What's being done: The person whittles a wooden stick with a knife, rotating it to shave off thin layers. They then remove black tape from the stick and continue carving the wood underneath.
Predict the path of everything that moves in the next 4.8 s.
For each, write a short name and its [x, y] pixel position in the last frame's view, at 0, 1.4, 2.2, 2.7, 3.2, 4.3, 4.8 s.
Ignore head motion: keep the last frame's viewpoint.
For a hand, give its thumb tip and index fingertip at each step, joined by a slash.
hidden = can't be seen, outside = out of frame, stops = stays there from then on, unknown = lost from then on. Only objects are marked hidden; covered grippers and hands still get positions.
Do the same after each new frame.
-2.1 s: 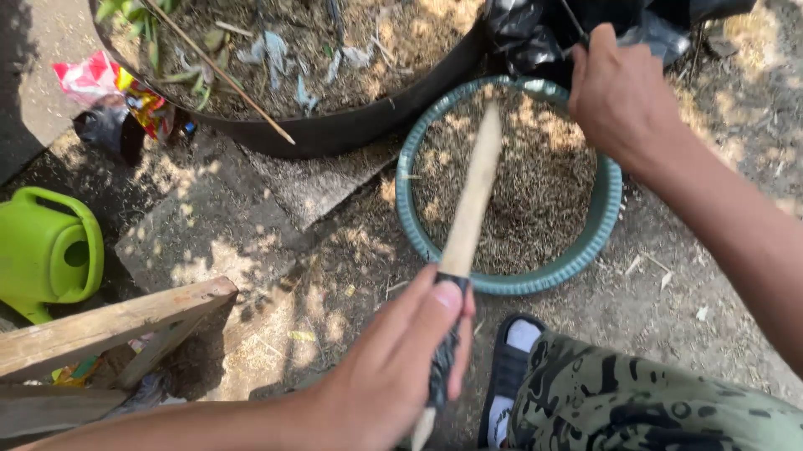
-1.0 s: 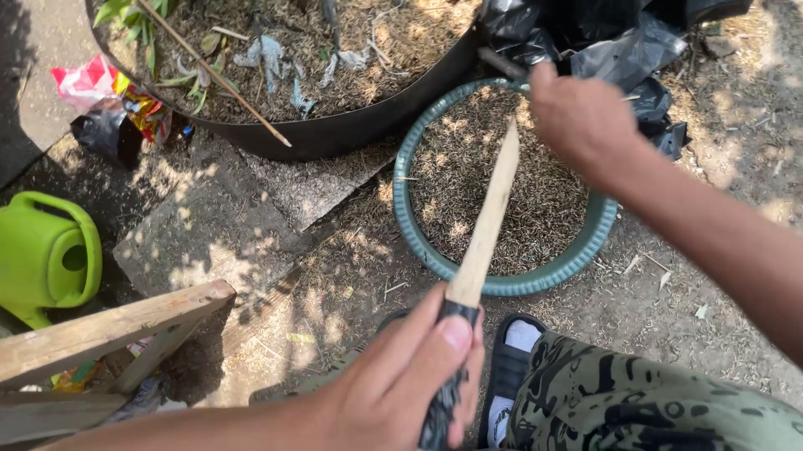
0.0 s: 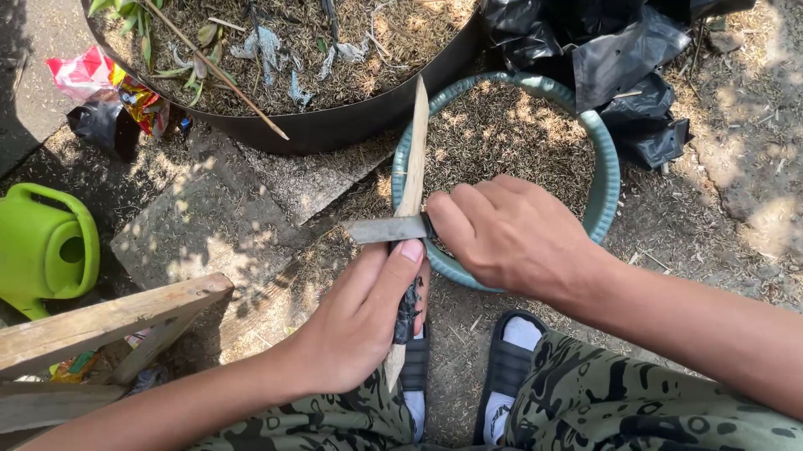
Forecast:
wooden stick with black tape grip: [408, 244] [493, 304] [416, 224] [452, 258] [425, 238] [451, 248] [445, 249]
knife with black handle: [427, 225] hidden [446, 190] [595, 48] [461, 179] [533, 87] [523, 95]
left hand: [412, 241]/[427, 272] [487, 336]/[504, 339] [433, 242]/[432, 271] [466, 298]/[467, 317] [445, 257]/[437, 284] [464, 280]/[457, 289] [460, 278]/[450, 290]
right hand: [457, 216]/[460, 212] [582, 87]/[596, 98] [464, 186]/[471, 184] [586, 58]/[605, 68] [472, 189]/[480, 175] [523, 99]/[532, 105] [513, 110]/[518, 104]

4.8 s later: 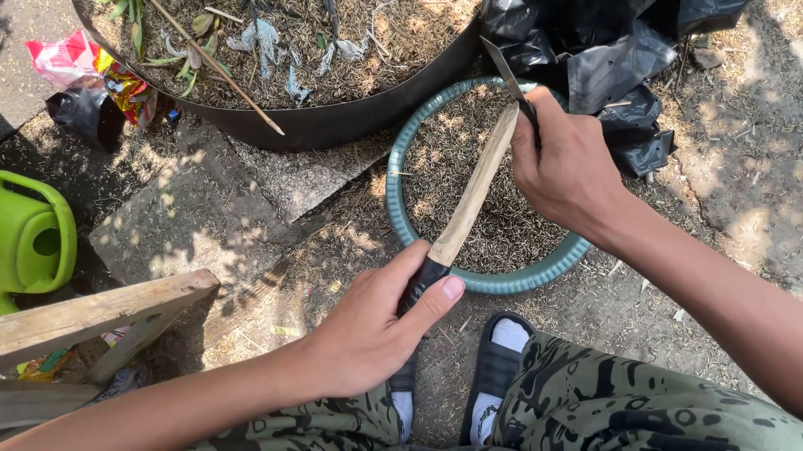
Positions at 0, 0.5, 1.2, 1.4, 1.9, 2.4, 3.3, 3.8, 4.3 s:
wooden stick with black tape grip: [443, 253] [446, 254] [477, 293] [479, 291] [472, 284] [471, 280] [439, 230] [421, 220] [419, 222]
knife with black handle: [522, 103] [514, 107] [508, 114] [506, 114] [502, 118] [503, 117] [539, 158] [462, 238] [451, 246]
left hand: [458, 282]/[446, 294] [456, 283]/[442, 300] [473, 336]/[466, 320] [472, 332]/[465, 318] [469, 325]/[458, 314] [468, 321]/[455, 311] [428, 257]/[438, 229] [430, 285]/[435, 255] [432, 276]/[425, 275]
right hand: [512, 116]/[516, 111] [503, 125]/[515, 123] [494, 125]/[507, 126] [492, 126]/[508, 128] [491, 130]/[507, 127] [492, 129]/[505, 123] [519, 152]/[530, 148] [456, 218]/[465, 201] [457, 218]/[463, 208]

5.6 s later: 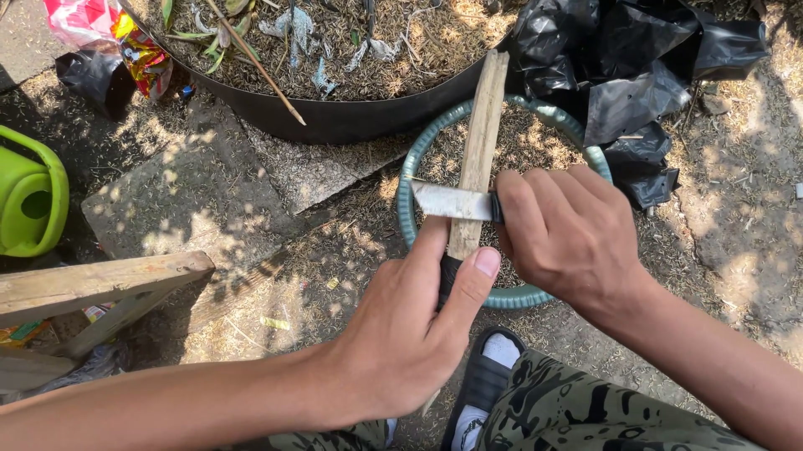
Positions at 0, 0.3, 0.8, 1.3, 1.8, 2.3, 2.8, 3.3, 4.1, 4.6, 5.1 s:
wooden stick with black tape grip: [464, 238] [463, 245] [457, 251] [447, 244] [447, 260] [460, 264] [451, 256] [495, 320] [436, 259] [411, 247] [422, 259]
knife with black handle: [493, 207] [500, 179] [590, 93] [486, 195] [481, 166] [576, 106] [486, 193] [579, 118] [580, 123] [620, 189] [577, 227]
left hand: [486, 256]/[477, 228] [479, 262]/[468, 278] [475, 267]/[455, 295] [468, 251]/[460, 266] [454, 262]/[447, 299] [475, 275]/[460, 295] [469, 265]/[453, 282] [505, 347]/[502, 347] [433, 240]/[458, 278] [415, 259]/[420, 274] [416, 265]/[444, 269]
right hand: [498, 195]/[510, 181] [514, 164]/[521, 173] [583, 99]/[597, 118] [488, 198]/[501, 190] [511, 172]/[515, 170] [565, 116]/[577, 128] [503, 190]/[509, 189] [581, 127]/[593, 143] [568, 134]/[577, 152] [601, 222]/[604, 232] [570, 250]/[562, 225]

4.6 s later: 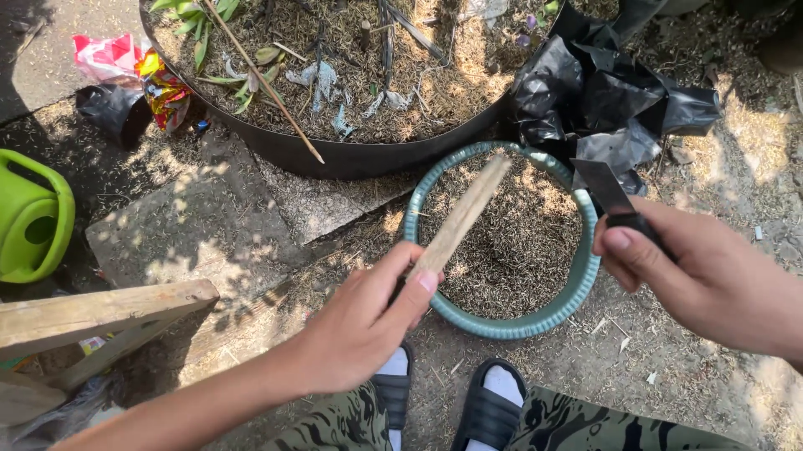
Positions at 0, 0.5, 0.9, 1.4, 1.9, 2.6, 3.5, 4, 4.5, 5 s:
wooden stick with black tape grip: [427, 267] [442, 280] [445, 277] [442, 269] [442, 273] [436, 277] [426, 266] [428, 267] [435, 265] [449, 281]
knife with black handle: [624, 219] [584, 254] [566, 260] [555, 261] [556, 265] [551, 265] [543, 260] [538, 259] [557, 238] [614, 181]
left hand: [432, 279]/[433, 294] [438, 287]/[462, 290] [444, 285]/[465, 281] [463, 278]/[461, 245] [462, 279]/[464, 263] [457, 277]/[458, 271] [446, 262]/[447, 273] [449, 271]/[451, 275] [450, 273]/[456, 278] [463, 292]/[466, 307]
right hand: [606, 250]/[607, 259] [577, 276]/[569, 251] [544, 275]/[572, 253] [518, 278]/[577, 262] [503, 285]/[589, 270] [492, 280]/[582, 276] [490, 279]/[578, 279] [482, 275]/[578, 277] [492, 260]/[587, 266] [561, 193]/[628, 214]

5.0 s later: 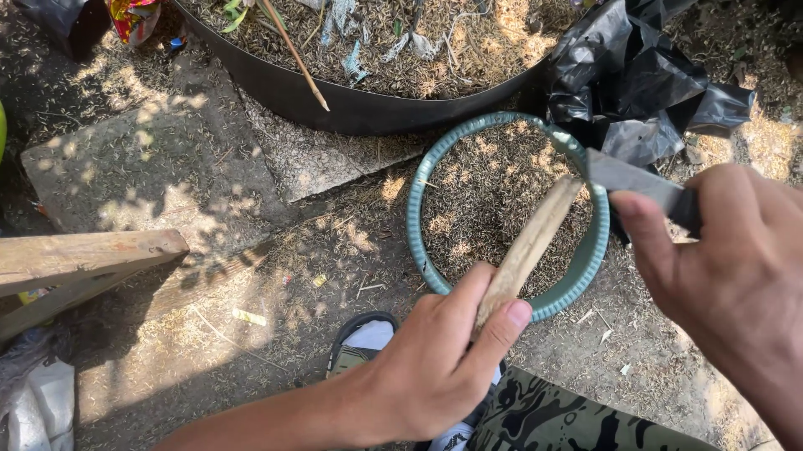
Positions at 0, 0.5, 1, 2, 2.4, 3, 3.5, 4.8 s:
wooden stick with black tape grip: [499, 294] [485, 281] [481, 276] [476, 269] stops
knife with black handle: [678, 203] [588, 266] [587, 268] [577, 263] [580, 262] [576, 263] [572, 267] [568, 270]
left hand: [522, 311]/[513, 322] [507, 289]/[508, 287] [506, 287]/[502, 284] [498, 274]/[494, 272] [499, 274]/[498, 267] [497, 272]/[494, 238] [497, 277]/[500, 246] [498, 282]/[497, 249]
right hand: [616, 208]/[685, 238] [529, 285]/[614, 280] [525, 286]/[614, 283] [517, 279]/[603, 279] [518, 280]/[606, 279] [523, 279]/[602, 281] [516, 286]/[595, 279] [513, 287]/[595, 285]

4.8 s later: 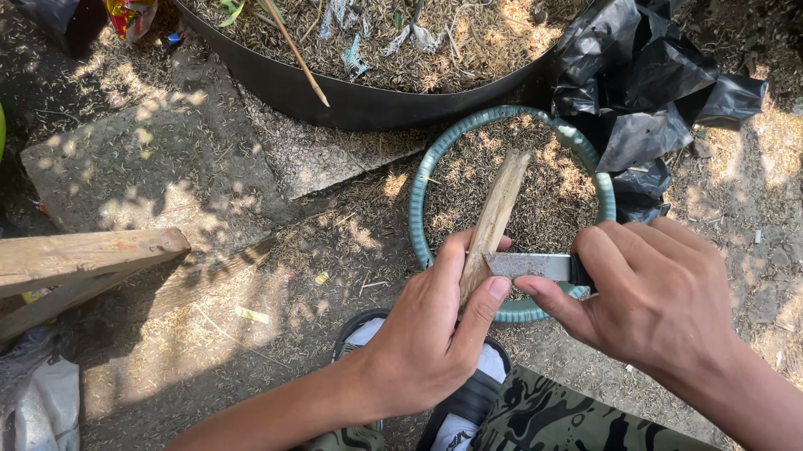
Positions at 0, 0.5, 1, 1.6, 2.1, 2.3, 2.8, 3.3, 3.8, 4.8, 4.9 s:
knife with black handle: [573, 268] [568, 265] [565, 262] [565, 266] [562, 269] [563, 269] [560, 266] [559, 261] [559, 266] stops
left hand: [501, 282]/[500, 247] [495, 274]/[494, 246] [492, 267]/[488, 256] [497, 273]/[500, 274] [495, 277]/[504, 254] [499, 280]/[499, 263] [496, 271]/[497, 265] [492, 265]/[494, 272] [495, 269]/[500, 248] [493, 272]/[495, 257] [492, 272]/[498, 256]
right hand: [517, 286]/[601, 284] [514, 284]/[598, 279] [512, 280]/[594, 277] [514, 285]/[591, 280] [512, 288]/[587, 283] [511, 288]/[586, 281] [513, 281]/[585, 281] [514, 279]/[583, 276] [512, 281]/[582, 281] stops

